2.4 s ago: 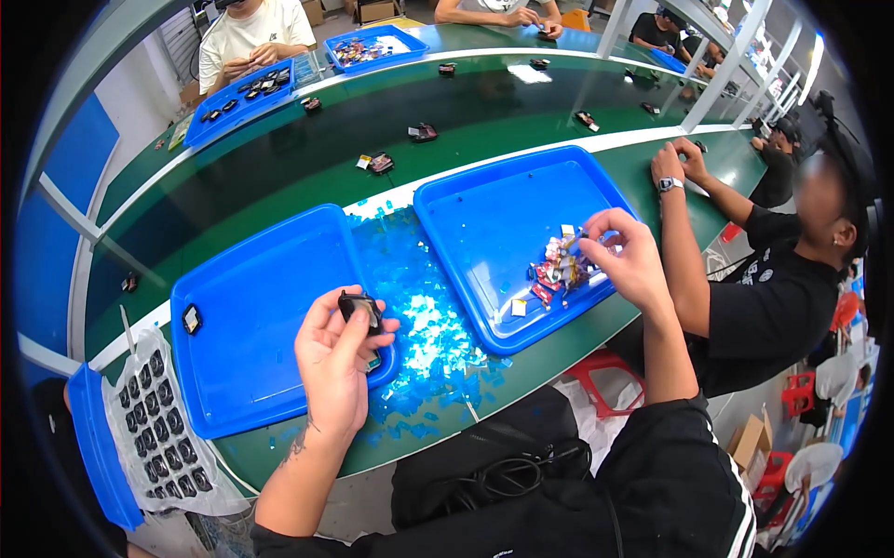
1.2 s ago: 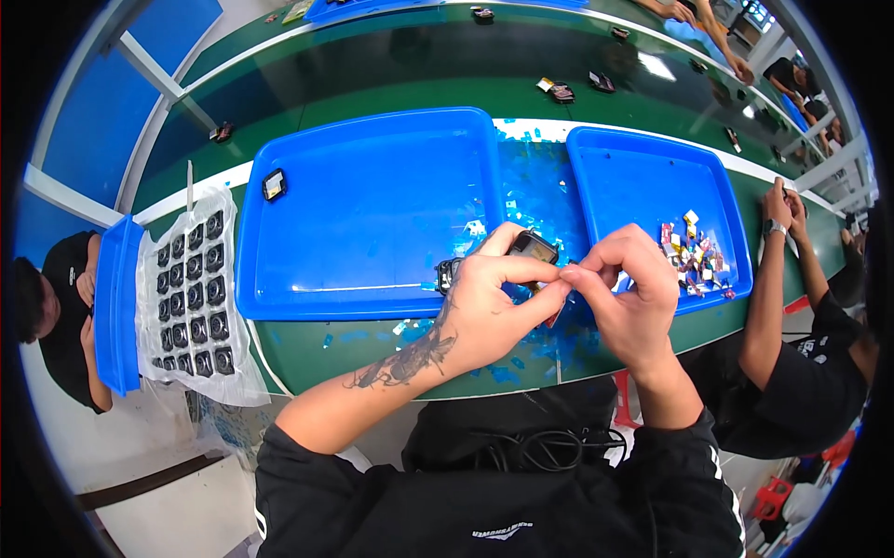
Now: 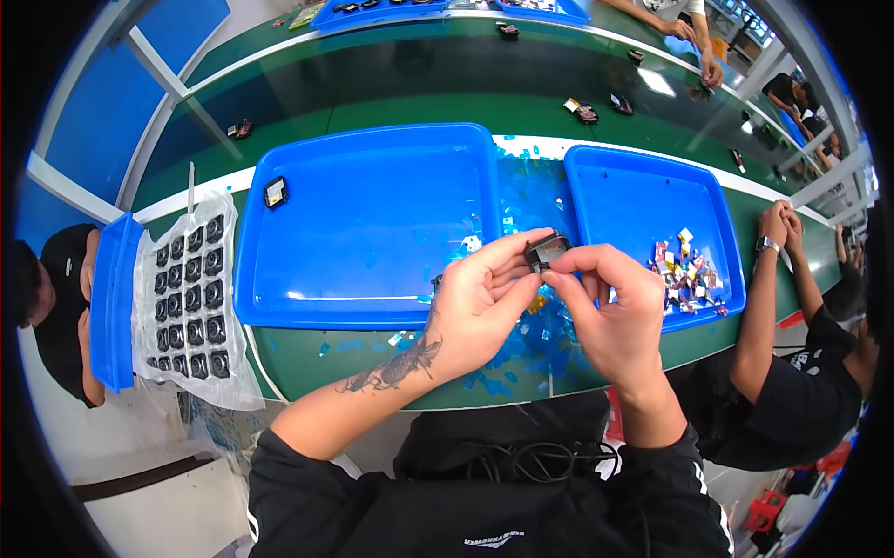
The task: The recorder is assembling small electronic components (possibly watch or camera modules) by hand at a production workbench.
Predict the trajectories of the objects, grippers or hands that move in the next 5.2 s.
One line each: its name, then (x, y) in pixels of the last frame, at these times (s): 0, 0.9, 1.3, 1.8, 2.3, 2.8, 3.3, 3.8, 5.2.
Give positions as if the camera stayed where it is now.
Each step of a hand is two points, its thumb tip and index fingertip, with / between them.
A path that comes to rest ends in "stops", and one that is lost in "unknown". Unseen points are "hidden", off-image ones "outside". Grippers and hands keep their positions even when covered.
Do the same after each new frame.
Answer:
black watch case: (548, 251) (560, 261) (567, 272) (543, 241) (545, 269) (543, 289) (536, 273) (560, 271) (542, 108)
red circuit board with battery: (542, 290) (555, 308) (555, 316) (566, 277) (570, 297) (568, 307) (566, 298) (558, 281) (537, 106)
left hand: (535, 279)/(543, 228) (549, 298)/(560, 245) (550, 302)/(566, 253) (533, 263)/(539, 217) (544, 302)/(565, 282) (544, 305)/(566, 294) (550, 302)/(556, 281) (545, 293)/(560, 248) (563, 431)/(571, 471)
right hand: (557, 274)/(561, 264) (560, 273)/(571, 269) (563, 280)/(590, 288) (585, 297)/(595, 266) (595, 300)/(589, 286) (591, 303)/(592, 285) (574, 305)/(589, 274) (563, 291)/(591, 262) (293, 221)/(284, 192)

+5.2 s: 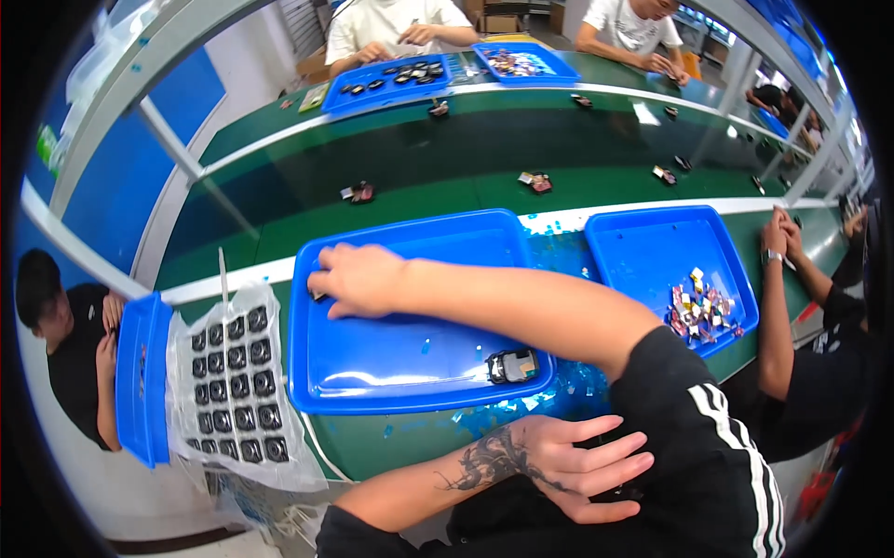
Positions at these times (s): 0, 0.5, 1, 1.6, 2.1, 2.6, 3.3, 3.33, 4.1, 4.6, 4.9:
black watch case: (319, 287) (494, 314) (556, 331) (559, 331) (580, 334) (591, 358) (564, 353) (564, 352) (568, 335) (600, 328) (604, 329)
red circuit board with battery: hidden hidden hidden (673, 321) (673, 327) (627, 387) (607, 367) (608, 368) (590, 384) (592, 363) (592, 360)
left hand: (617, 469)/(632, 498) (499, 317)/(459, 264) (516, 304)/(540, 299) (548, 347)/(547, 296) (566, 343)/(561, 299) (613, 394)/(614, 381) (595, 365)/(591, 361) (595, 363)/(591, 360) (564, 333)/(565, 303) (585, 354)/(589, 312) (587, 353)/(591, 315)
right hand: (335, 313)/(322, 285) (493, 334)/(485, 318) (674, 294)/(680, 289) (667, 316)/(668, 306) (662, 326)/(668, 315) (626, 366)/(629, 356) (620, 349)/(620, 341) (620, 340)/(616, 329) (601, 362)/(602, 348) (597, 341)/(601, 331) (596, 344)/(600, 332)

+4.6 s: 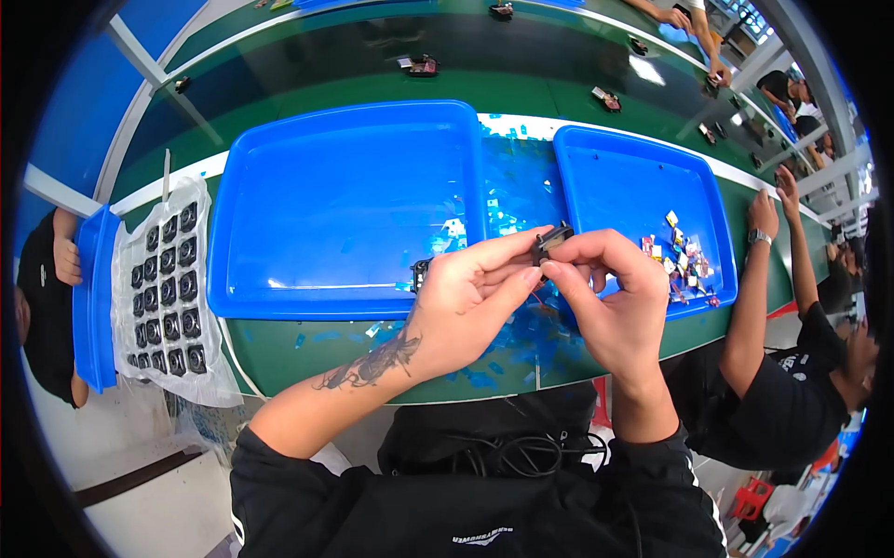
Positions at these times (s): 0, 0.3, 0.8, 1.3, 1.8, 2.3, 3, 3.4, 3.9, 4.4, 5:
black watch case: (552, 241) (559, 244) (559, 242) (568, 244) (566, 249) (582, 270) (557, 232) (556, 261) (567, 286) (566, 254) (551, 261)
red circuit board with battery: (542, 290) (550, 284) (550, 279) (555, 286) (561, 290) (567, 300) (548, 279) (563, 296) (586, 307) (574, 277) (537, 278)
left hand: (534, 277)/(548, 227) (537, 276)/(550, 231) (531, 273)/(546, 234) (535, 281)/(549, 234) (534, 282)/(547, 237) (534, 293)/(550, 251) (509, 251)/(527, 210) (529, 290)/(552, 266) (539, 317)/(545, 302) (540, 299)/(551, 247) (537, 285)/(548, 224)
right hand: (552, 265)/(558, 252) (550, 268)/(557, 254) (548, 269)/(553, 257) (557, 275)/(559, 256) (553, 273)/(556, 259) (553, 285)/(595, 281) (524, 302)/(540, 286) (544, 345)/(568, 309) (583, 305)/(581, 293) (566, 284)/(592, 276) (548, 278)/(569, 233)

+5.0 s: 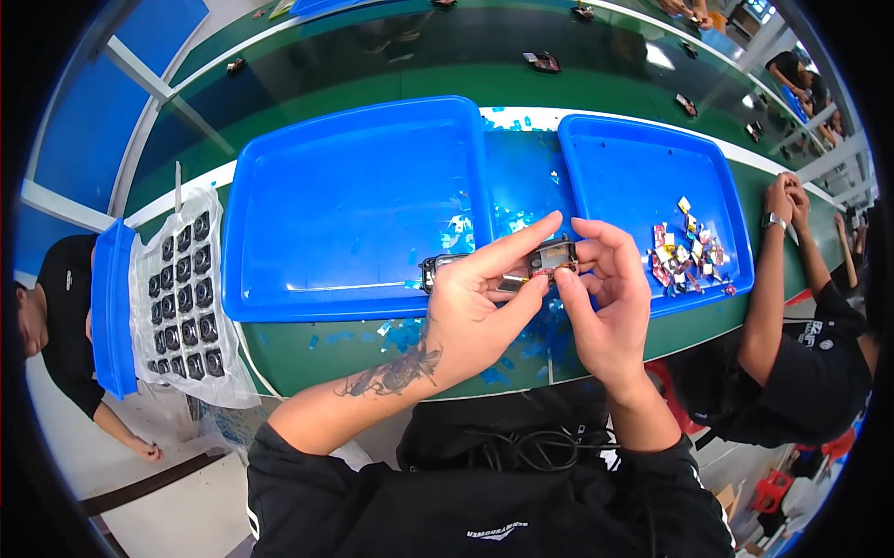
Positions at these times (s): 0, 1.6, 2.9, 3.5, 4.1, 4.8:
black watch case: (552, 257) (592, 85) stops
black watch case: (433, 272) (497, 228) (523, 263) (521, 269) (518, 235) (513, 250)
red circuit board with battery: (538, 275) (586, 85) stops
red circuit board with battery: hidden (677, 255) (545, 322) (554, 298) (565, 279) (554, 272)
left hand: (545, 281)/(553, 218) (499, 236)/(502, 201) (540, 310)/(547, 296) (536, 297)/(544, 284) (550, 285)/(551, 247) (544, 279)/(544, 269)
right hand: (556, 273)/(575, 227) (694, 262)/(697, 249) (568, 320)/(575, 314) (574, 262)/(581, 262) (569, 258)/(566, 245) (567, 267)/(561, 244)

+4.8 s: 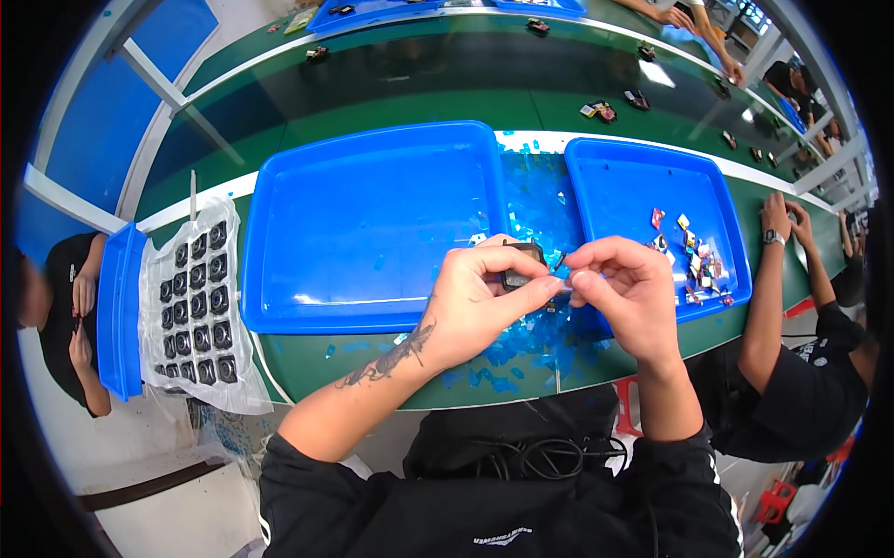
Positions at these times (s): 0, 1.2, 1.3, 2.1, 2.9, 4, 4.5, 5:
black watch case: (522, 262) (530, 242) (533, 242) (551, 250) (550, 237) (554, 279) (556, 262) (554, 263)
red circuit board with battery: (560, 283) (552, 270) (543, 283) (549, 291) (535, 280) (584, 302) (578, 279) (568, 275)
left hand: (551, 289)/(551, 281) (527, 259)/(524, 195) (530, 264)/(526, 204) (539, 279)/(551, 227) (517, 255)/(539, 221) (540, 303)/(554, 287) (549, 293)/(556, 256) (548, 291)/(552, 243)
right hand: (572, 278)/(567, 257) (581, 261)/(581, 245) (561, 266)/(563, 246) (558, 270)/(561, 261) (533, 313)/(539, 266) (590, 299)/(594, 292) (572, 292)/(594, 256) (571, 281)/(600, 250)

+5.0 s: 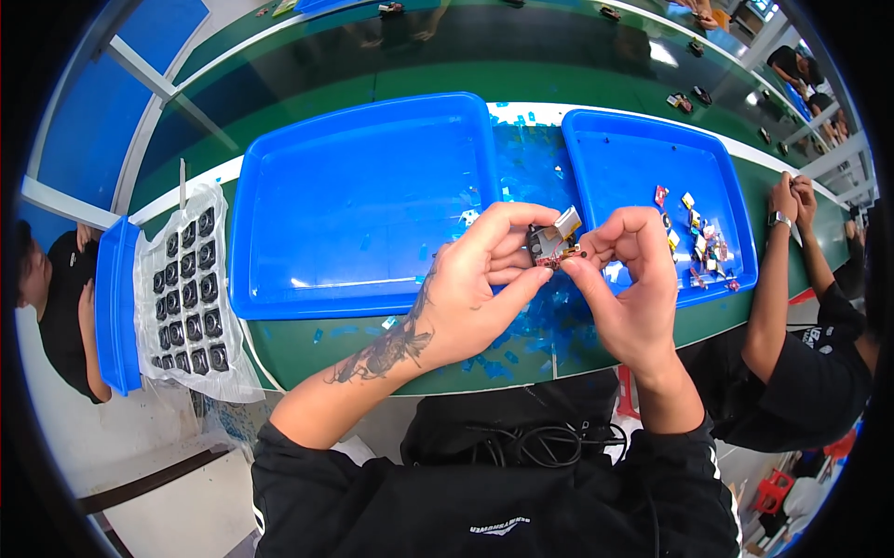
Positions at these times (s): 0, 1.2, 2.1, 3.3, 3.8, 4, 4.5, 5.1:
black watch case: (548, 241) (614, 72) stops
black watch case: hidden (472, 202) (507, 225) (534, 233) (505, 236) (506, 234) (521, 214) (545, 226)
red circuit board with battery: (562, 255) (609, 69) stops
red circuit board with battery: hidden hidden (668, 238) (569, 288) (547, 253) (550, 254) (587, 273) (542, 273)
left hand: (543, 271)/(548, 220) (471, 229)/(489, 216) (509, 221)/(508, 203) (562, 305)/(568, 262) (543, 267)/(541, 258) (543, 260)/(545, 254) (516, 237)/(516, 170) (533, 262)/(547, 204)
right hand: (568, 260)/(599, 227) (514, 102)/(513, 96) (674, 229)/(679, 217) (611, 272)/(619, 261) (569, 277)/(577, 263) (573, 276)/(567, 256) (599, 250)/(600, 233) (554, 253)/(553, 236)

